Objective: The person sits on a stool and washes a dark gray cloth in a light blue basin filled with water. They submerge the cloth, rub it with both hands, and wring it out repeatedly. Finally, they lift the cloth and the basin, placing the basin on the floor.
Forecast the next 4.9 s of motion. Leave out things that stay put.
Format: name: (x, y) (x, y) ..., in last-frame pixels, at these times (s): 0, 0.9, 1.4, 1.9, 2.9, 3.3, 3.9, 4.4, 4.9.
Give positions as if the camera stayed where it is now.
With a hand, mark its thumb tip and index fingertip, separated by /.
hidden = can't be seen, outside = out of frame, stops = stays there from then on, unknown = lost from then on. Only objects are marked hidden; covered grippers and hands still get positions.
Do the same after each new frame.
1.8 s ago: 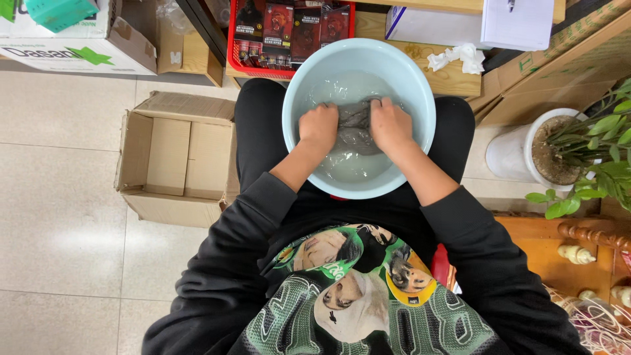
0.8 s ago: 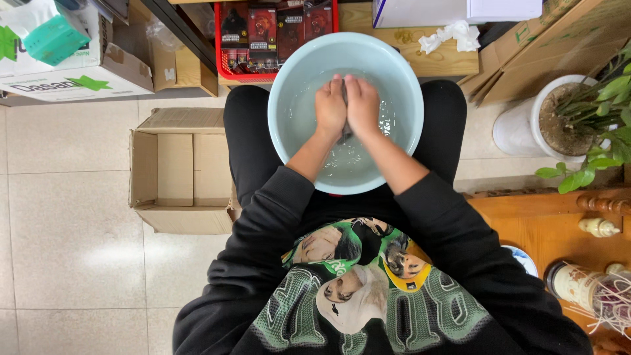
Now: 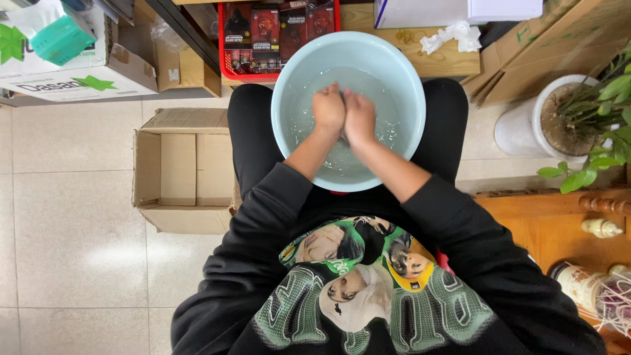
dark gray cloth: (344, 116) (341, 101) (348, 92) (353, 89) (348, 105) (349, 106) (359, 93) (353, 104) (351, 108)
left hand: (338, 81)/(344, 92) (327, 112)/(316, 93) (339, 90)/(347, 93) (357, 87)/(366, 104) (334, 111)/(320, 100) (325, 118)/(328, 104) (334, 108)/(333, 80) (341, 114)/(334, 108) (332, 120)/(334, 105)
right hand: (346, 91)/(340, 103) (361, 116)/(364, 95) (355, 77)/(355, 82) (352, 67)/(352, 87) (361, 112)/(364, 74) (360, 113)/(369, 105) (358, 65)/(365, 66) (360, 106)/(364, 88) (367, 112)/(365, 92)

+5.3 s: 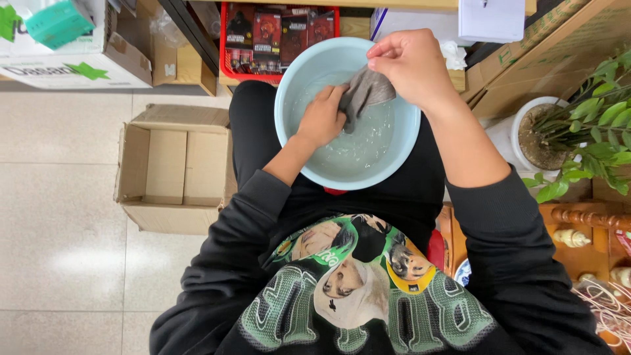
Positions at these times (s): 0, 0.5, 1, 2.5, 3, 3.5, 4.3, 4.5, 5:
dark gray cloth: (365, 93) (362, 64) (366, 68) (352, 109) (346, 88) (347, 100) (358, 113) (360, 117) (338, 98)
left hand: (339, 116)/(349, 90) (367, 98)/(362, 79) (370, 118)/(369, 99) (334, 110)/(348, 93) (337, 82)/(342, 62) (353, 117)/(354, 82) (329, 136)/(357, 99) (355, 104)/(371, 93) (334, 99)/(335, 93)
right hand: (372, 66)/(368, 64) (378, 27)/(375, 18) (396, 19)/(397, 10) (356, 109)/(371, 96) (332, 117)/(345, 78) (339, 108)/(346, 85) (343, 128)/(342, 111) (337, 133)/(337, 124) (332, 115)/(339, 109)

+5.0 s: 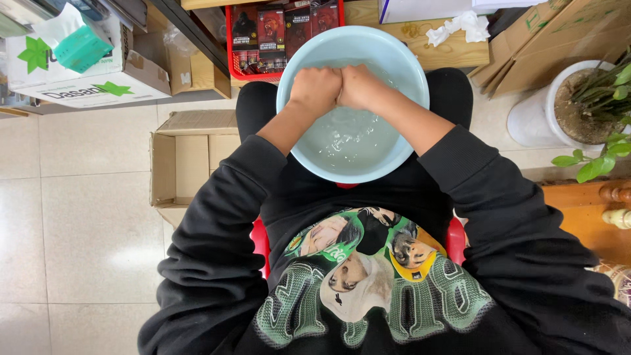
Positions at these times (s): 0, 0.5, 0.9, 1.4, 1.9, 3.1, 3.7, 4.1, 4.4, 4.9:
dark gray cloth: (340, 89) (344, 90) (354, 102) (341, 84) (346, 99) (344, 93) (336, 76) (338, 68) (340, 76) (367, 105)
left hand: (337, 91)/(337, 84) (340, 109)/(341, 83) (350, 84)/(356, 64) (334, 95)/(333, 95) (359, 119)/(358, 113) (344, 85)/(345, 90) (337, 97)/(336, 93) (351, 96)/(334, 89) (343, 104)/(334, 97) (340, 110)/(360, 79)
right hand: (336, 107)/(343, 100) (341, 112)/(353, 110) (338, 127)/(347, 114) (333, 97)/(351, 99) (342, 94)/(347, 94) (336, 106)/(348, 103) (349, 67)/(346, 69) (351, 56)/(355, 66) (352, 83)/(354, 74) (351, 119)/(356, 118)

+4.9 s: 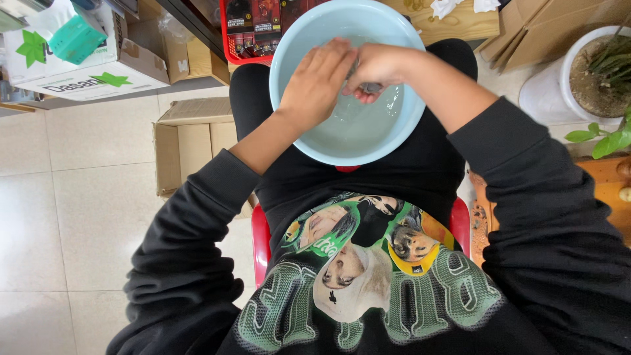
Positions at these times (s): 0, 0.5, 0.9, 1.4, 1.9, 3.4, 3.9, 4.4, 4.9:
dark gray cloth: (363, 83) (337, 58) (327, 55) (326, 64) (334, 66) (346, 20) outside outside outside
left hand: (335, 90)/(354, 55) (320, 50)/(333, 49) (316, 68)/(320, 75) (341, 94)/(334, 87) (345, 90)/(345, 86) (360, 59)/(341, 20) (341, 37)/outside (297, 5)/(313, 19) (296, 4)/outside
right hand: (346, 99)/(352, 97) (330, 90)/(338, 77) (343, 62)/(341, 69) (344, 55)/(340, 64) (330, 76)/(347, 70) outside unknown

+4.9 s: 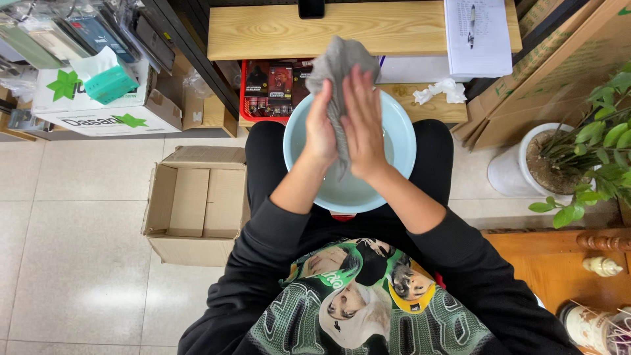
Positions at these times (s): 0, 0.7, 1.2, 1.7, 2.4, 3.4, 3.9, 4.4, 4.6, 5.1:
dark gray cloth: (342, 84) (382, 142) (378, 117) (330, 133) (300, 166) (292, 205) (355, 86) (322, 128) (326, 135) (325, 143)
light blue basin: (350, 148) (350, 148) (350, 148) (350, 148) (350, 148) (355, 125) (448, 91) (472, 154) (462, 165) (458, 169)
left hand: (325, 85)/(352, 74) (343, 149)/(352, 108) (371, 163)/(356, 150) (288, 127)/(298, 60) (265, 176)/(265, 174) (296, 186)/(304, 170) (367, 57)/(387, 47) (323, 106)/(324, 97) (327, 124)/(326, 114) (330, 136)/(324, 131)
right hand: (348, 120)/(347, 88) (344, 137)/(339, 120) (323, 150)/(317, 131) (319, 155)/(310, 133) (346, 119)/(342, 118) (411, 101)/(427, 92) (527, 113)/(538, 103) (488, 192)/(495, 195) (471, 198)/(479, 203) (456, 196)/(466, 203)

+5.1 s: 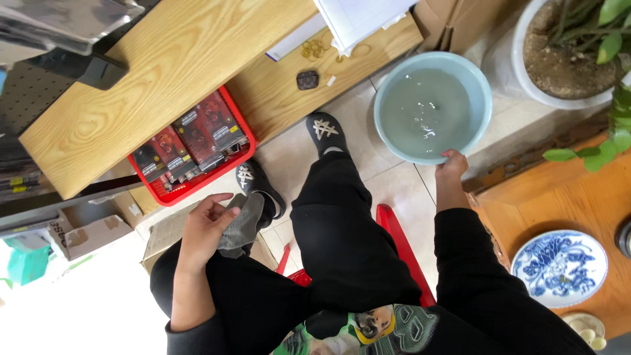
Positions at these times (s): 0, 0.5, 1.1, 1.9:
dark gray cloth: (241, 223) (245, 223) (254, 245) (222, 263)
left hand: (239, 214)/(232, 204) (252, 214)/(240, 209) (264, 223)/(263, 214) (214, 226)/(210, 217)
right hand: (442, 148)/(459, 145) (408, 162)/(432, 166) (390, 120)/(401, 108) (209, 184)/(213, 175)

